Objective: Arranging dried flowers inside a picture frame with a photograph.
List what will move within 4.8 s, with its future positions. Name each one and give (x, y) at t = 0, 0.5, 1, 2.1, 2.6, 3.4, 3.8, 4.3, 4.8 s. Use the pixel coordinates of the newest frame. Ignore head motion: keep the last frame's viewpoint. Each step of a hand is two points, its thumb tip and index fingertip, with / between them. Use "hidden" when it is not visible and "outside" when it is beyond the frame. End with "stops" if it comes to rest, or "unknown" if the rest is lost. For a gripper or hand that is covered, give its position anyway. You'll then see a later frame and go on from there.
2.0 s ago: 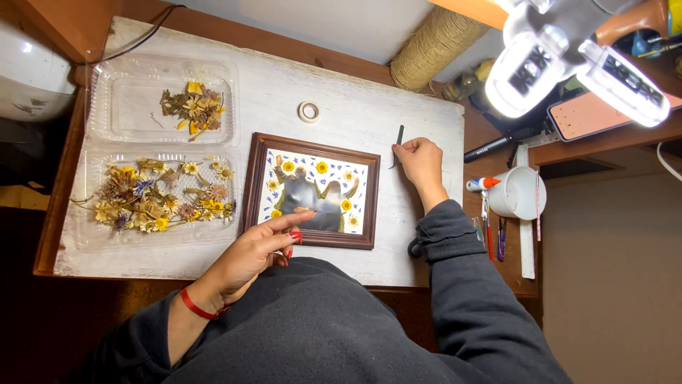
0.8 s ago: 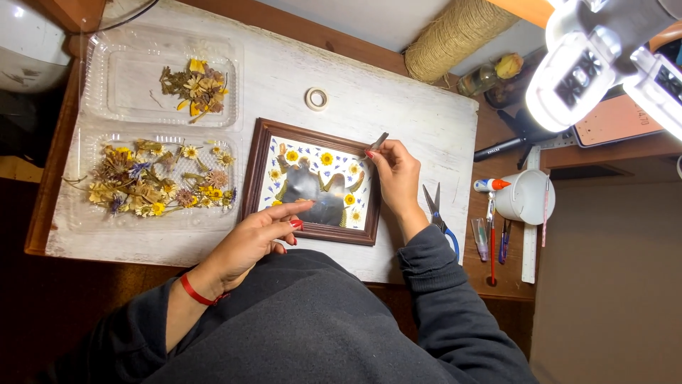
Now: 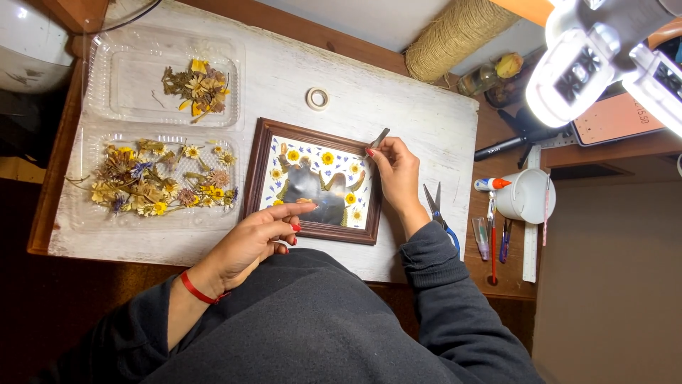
dark metal tweezers: (376, 144) (374, 143) (369, 148) (369, 151) (369, 126) (378, 168) (361, 188) (359, 190) (358, 193)
left hand: (293, 228)/(315, 210) (293, 228)/(314, 210) (291, 228)/(312, 209) (288, 230)/(309, 209) (286, 229)/(307, 210) (288, 222)/(310, 195) (294, 222)/(316, 198) (293, 227)/(315, 203) (296, 229)/(316, 206)
right hand: (372, 151)/(376, 147) (371, 151)/(373, 147) (366, 152)/(371, 150) (366, 155)/(371, 153) (371, 130)/(375, 127) (373, 171)/(373, 169) (355, 190)/(357, 183) (351, 192)/(353, 187) (351, 195)/(352, 189)

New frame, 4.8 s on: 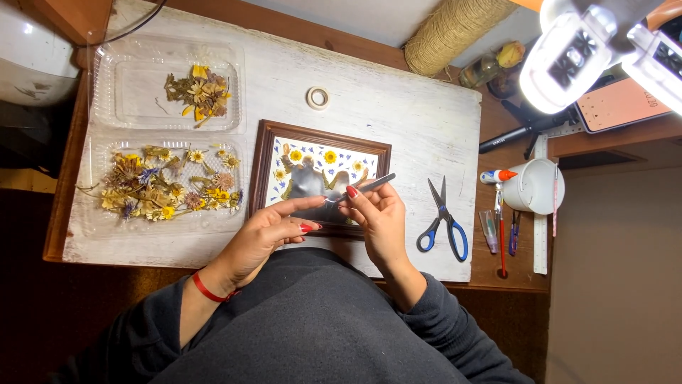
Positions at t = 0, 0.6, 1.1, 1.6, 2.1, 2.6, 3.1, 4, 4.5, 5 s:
dark metal tweezers: (363, 189) (374, 194) (392, 169) (391, 166) (389, 163) (389, 163) (390, 162) (389, 163) (415, 139) (395, 120)
left hand: (302, 226)/(321, 204) (313, 235)/(323, 186) (322, 195)/(327, 174) (340, 178)/(345, 160) (343, 176)/(352, 159) (345, 176)/(352, 157) (348, 177)/(354, 157) (352, 183)/(351, 156) (342, 181)/(342, 160) (301, 191)/(300, 166)
right hand: (356, 191)/(357, 185) (361, 196)/(366, 194) (382, 166)/(389, 169) (380, 163)/(386, 166) (379, 161)/(385, 165) (379, 161)/(384, 163) (380, 160)/(387, 163) (378, 162)/(386, 164) (406, 141)/(409, 138) (392, 122)/(394, 118)

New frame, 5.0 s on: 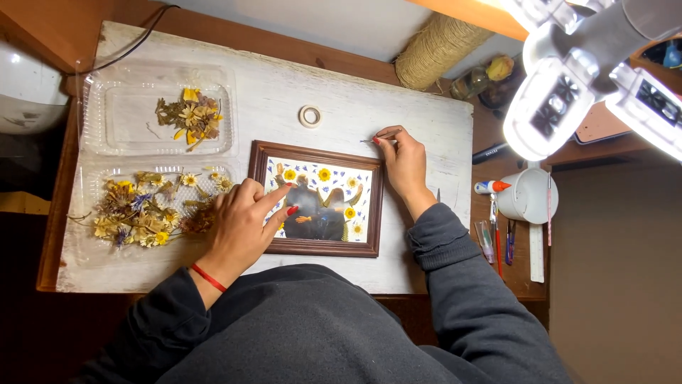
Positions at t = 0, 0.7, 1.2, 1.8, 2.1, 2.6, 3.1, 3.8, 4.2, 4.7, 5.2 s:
dark metal tweezers: (382, 137) (384, 146) (384, 163) (382, 163) stops
left hand: (289, 214)/(287, 188) (293, 215)/(289, 189) (295, 219)/(292, 192) (293, 220)/(292, 193) (296, 219)/(294, 193) (337, 197)/(340, 174) (347, 201)/(350, 173) (344, 205)/(346, 173) (344, 205)/(345, 172) (349, 197)/(350, 171) (306, 143)/(310, 127)
right hand: (379, 139)/(381, 135) (381, 149)/(383, 146) (377, 167)/(379, 163) (375, 169)/(376, 165) stops

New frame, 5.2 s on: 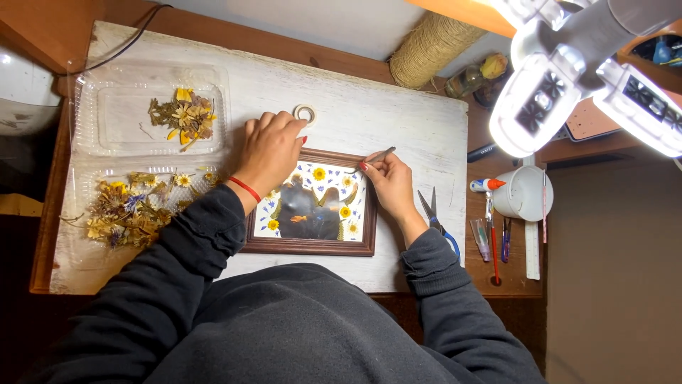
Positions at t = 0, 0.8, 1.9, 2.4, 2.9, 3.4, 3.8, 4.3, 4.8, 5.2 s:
dark metal tweezers: (372, 159) (397, 132) (391, 138) stops
small white tape roll: (304, 114) (305, 113) (326, 320) (325, 331) (321, 320) (321, 319) (321, 313) (322, 302) stops
left hand: (301, 140)/(305, 124) (302, 127)/(302, 122) (322, 334)/(323, 301) (324, 337)/(334, 309) (320, 330)/(324, 295) (316, 326)/(329, 299) (321, 325)/(328, 285) (324, 316)/(329, 276) (322, 320)/(329, 282) (323, 319)/(330, 286)
right hand: (365, 165)/(366, 162) (395, 136)/(390, 136) (331, 321)/(327, 303) (336, 334)/(331, 327) (329, 323)/(326, 301) (329, 319)/(330, 300) (330, 321)/(331, 315) (333, 308)/(343, 301) (334, 305)/(332, 298) (334, 303)/(334, 298)

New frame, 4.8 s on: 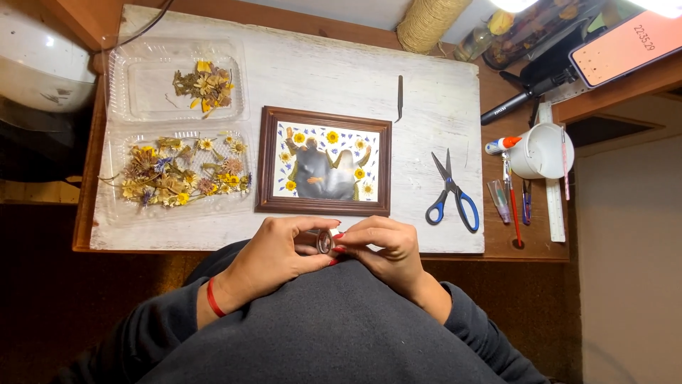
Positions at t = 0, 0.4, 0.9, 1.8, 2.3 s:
right hand: (344, 247)/(340, 237) (344, 247)/(342, 240) (344, 244)/(345, 236) (342, 238)/(344, 232) (399, 205)/(400, 194)

